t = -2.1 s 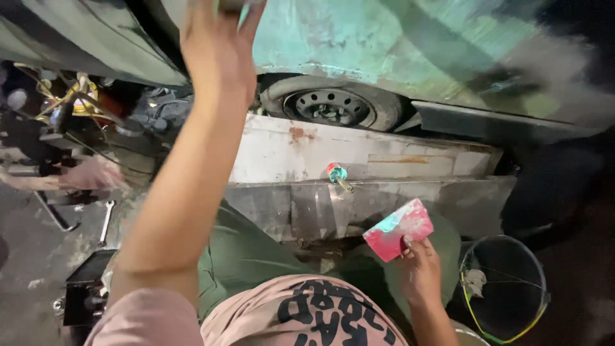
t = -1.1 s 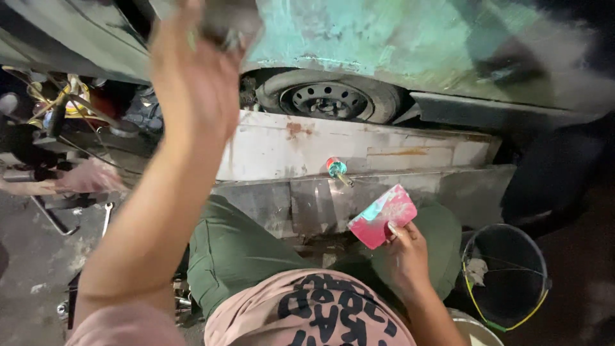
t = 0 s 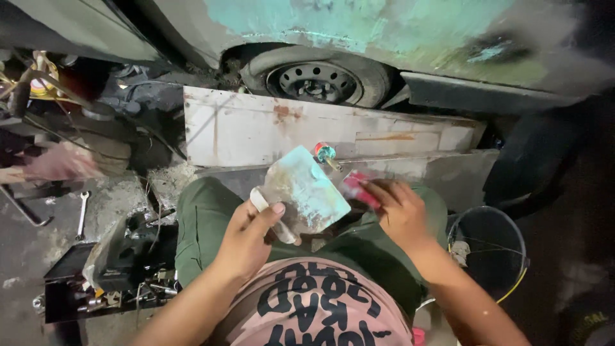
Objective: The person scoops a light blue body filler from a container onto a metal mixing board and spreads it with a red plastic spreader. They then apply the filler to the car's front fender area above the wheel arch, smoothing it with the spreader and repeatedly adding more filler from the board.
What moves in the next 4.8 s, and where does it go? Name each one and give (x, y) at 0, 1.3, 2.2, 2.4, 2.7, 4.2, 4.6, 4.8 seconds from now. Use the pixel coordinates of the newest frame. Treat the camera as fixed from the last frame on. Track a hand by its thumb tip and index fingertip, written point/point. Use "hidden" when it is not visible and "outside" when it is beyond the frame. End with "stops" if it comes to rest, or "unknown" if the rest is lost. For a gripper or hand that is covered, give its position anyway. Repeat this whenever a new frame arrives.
metal filler scraper: (304, 192) (298, 183) (304, 189) (309, 199) (317, 195) outside (255, 57) (255, 21)
red plastic spreader: (360, 190) (369, 177) (382, 185) (355, 185) (350, 185) (399, 205) (384, 205) (380, 207)
left hand: (282, 210)/(293, 202) (294, 210)/(291, 215) (288, 208)/(297, 215) (312, 209)/(315, 203) (302, 212)/(312, 204) outside (241, 55)/(248, 56) (238, 18)/(239, 12)
right hand: (379, 192)/(362, 182) (378, 186)/(379, 185) (382, 197)/(382, 193) (359, 191)/(363, 187) (356, 192)/(359, 191) (409, 216)/(407, 207) (393, 214)/(393, 211) (389, 215)/(390, 216)

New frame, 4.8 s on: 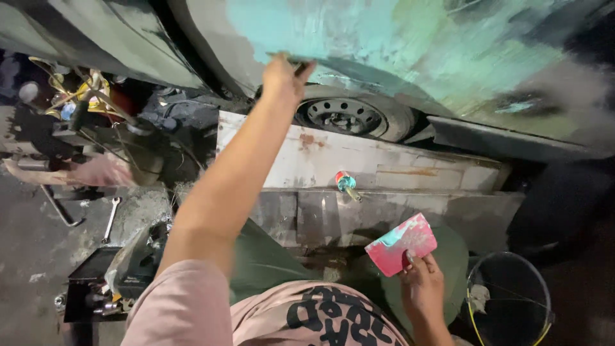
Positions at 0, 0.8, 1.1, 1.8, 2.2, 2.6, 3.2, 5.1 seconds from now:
metal filler scraper: (294, 62) (276, 197) (280, 197) (278, 199) (279, 200) (275, 200) (280, 188) hidden
red plastic spreader: (401, 244) (341, 135) (340, 86) (364, 95) (325, 76) (338, 51) outside (411, 214)
left hand: (280, 60)/(281, 54) (267, 200)/(270, 198) (270, 213)/(273, 211) (270, 204)/(275, 204) (267, 206)/(276, 209) (261, 207)/(271, 205) (284, 200)/(282, 196) unknown
right hand: (410, 253)/(411, 255) (343, 142)/(349, 143) (340, 88)/(346, 90) (366, 105)/(371, 100) (328, 79)/(334, 80) (337, 61)/(343, 58) outside (414, 222)/(417, 222)

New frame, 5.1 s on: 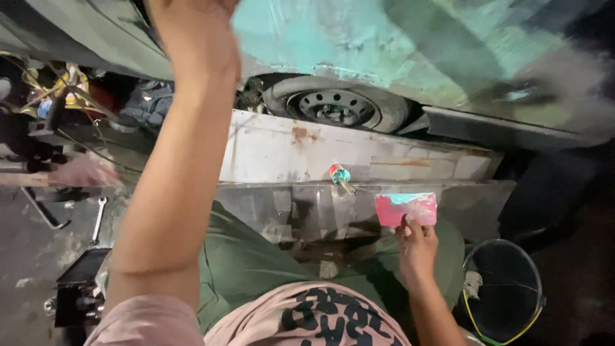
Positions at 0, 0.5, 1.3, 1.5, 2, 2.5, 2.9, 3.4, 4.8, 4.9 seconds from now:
metal filler scraper: hidden (304, 28) (306, 109) (307, 89) (286, 25) (331, 199) (333, 223) (342, 234) (349, 234) (348, 233)
red plastic spreader: (406, 210) (404, 215) (406, 220) (401, 221) (395, 221) (407, 206) (376, 231) (381, 222) (386, 215) (386, 215)
right hand: (409, 218)/(412, 217) (408, 223)/(411, 223) (410, 228)/(414, 228) (405, 228)/(407, 228) (401, 229)/(402, 229) (409, 211)/(407, 210) (385, 240)/(378, 225) (390, 230)/(385, 215) (389, 222)/(390, 221) (390, 222)/(392, 221)

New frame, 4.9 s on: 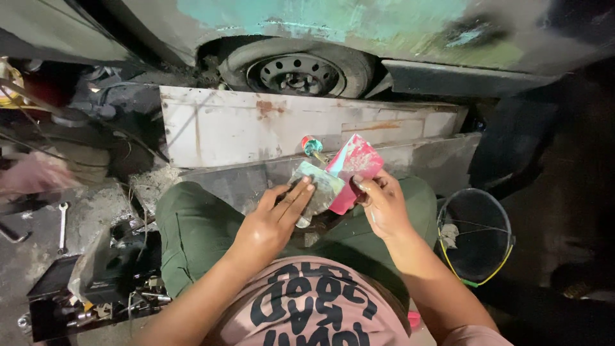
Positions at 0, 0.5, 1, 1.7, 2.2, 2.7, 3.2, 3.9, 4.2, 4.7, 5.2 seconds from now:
metal filler scraper: (313, 190) (274, 180) (267, 177) (260, 165) (272, 13) outside (309, 154) (321, 185) (313, 192) (297, 176) (311, 175)
red plastic spreader: (353, 171) (358, 149) (292, 41) outside (363, 170) (363, 189) (389, 150) (361, 172) (352, 168) (369, 153) (347, 170)
left hand: (289, 205)/(306, 189) (265, 200)/(269, 199) (258, 185)/(263, 197) (253, 170)/(244, 186) (265, 3)/(277, 6) outside (301, 161)/(293, 160) (308, 185)/(316, 187) (289, 207)/(299, 199) (282, 189)/(292, 187) (303, 191)/(308, 186)
right hand: (357, 177)/(359, 177) (368, 155)/(371, 157) (292, 42)/(301, 46) outside (368, 176)/(368, 184) (365, 195)/(370, 198) (384, 158)/(385, 153) (380, 188)/(362, 166) (361, 181)/(354, 167) (374, 169)/(381, 186) (361, 187)/(350, 167)

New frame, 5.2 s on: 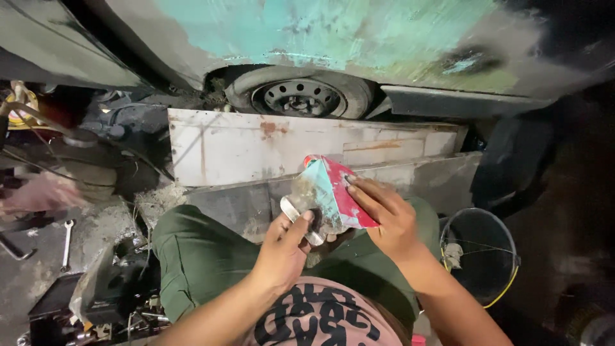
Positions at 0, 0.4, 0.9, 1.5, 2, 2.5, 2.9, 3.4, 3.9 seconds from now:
metal filler scraper: (313, 198) (315, 203) (257, 120) (221, 108) (182, 95) (243, 190) (223, 165) (245, 173) (238, 175)
red plastic spreader: (348, 194) (348, 193) (333, 200) (334, 198) (324, 174) outside (204, 53) hidden hidden
left hand: (306, 214)/(311, 208) (302, 222)/(311, 210) (241, 133)/(251, 135) outside (164, 113)/(183, 117) (238, 198)/(246, 198) (213, 169)/(220, 176) (238, 176)/(243, 180) (233, 179)/(241, 182)
right hand: (361, 211)/(352, 192) (362, 214)/(353, 191) (344, 213)/(344, 209) (339, 208)/(342, 210) (332, 179)/(331, 172) outside (226, 65)/(219, 54) outside/(210, 0) unknown

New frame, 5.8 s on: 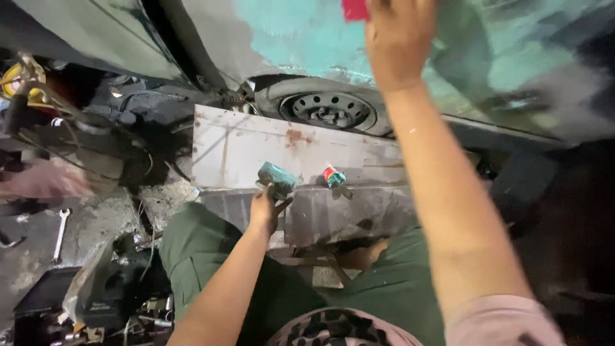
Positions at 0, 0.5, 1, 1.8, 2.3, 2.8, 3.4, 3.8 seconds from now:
metal filler scraper: (276, 182) (265, 181) (272, 178) (340, 247) (366, 272) (360, 259) (363, 259) (368, 255)
red plastic spreader: (360, 9) (331, 128) (371, 2) (421, 221) (405, 251) (383, 233) (383, 238) (388, 243)
left hand: (270, 184)/(271, 189) (259, 188)/(257, 194) (268, 180)/(268, 185) (318, 254)/(318, 268) (346, 276)/(345, 282) (341, 277)/(335, 301) (360, 274)/(366, 251) (346, 277)/(367, 250)
right hand: (384, 23)/outside (331, 126)/(334, 127) (383, 28)/(378, 33) (414, 219)/(419, 217) (418, 263)/(407, 250) (397, 242)/(393, 235) (400, 238)/(392, 227) (400, 242)/(387, 224)

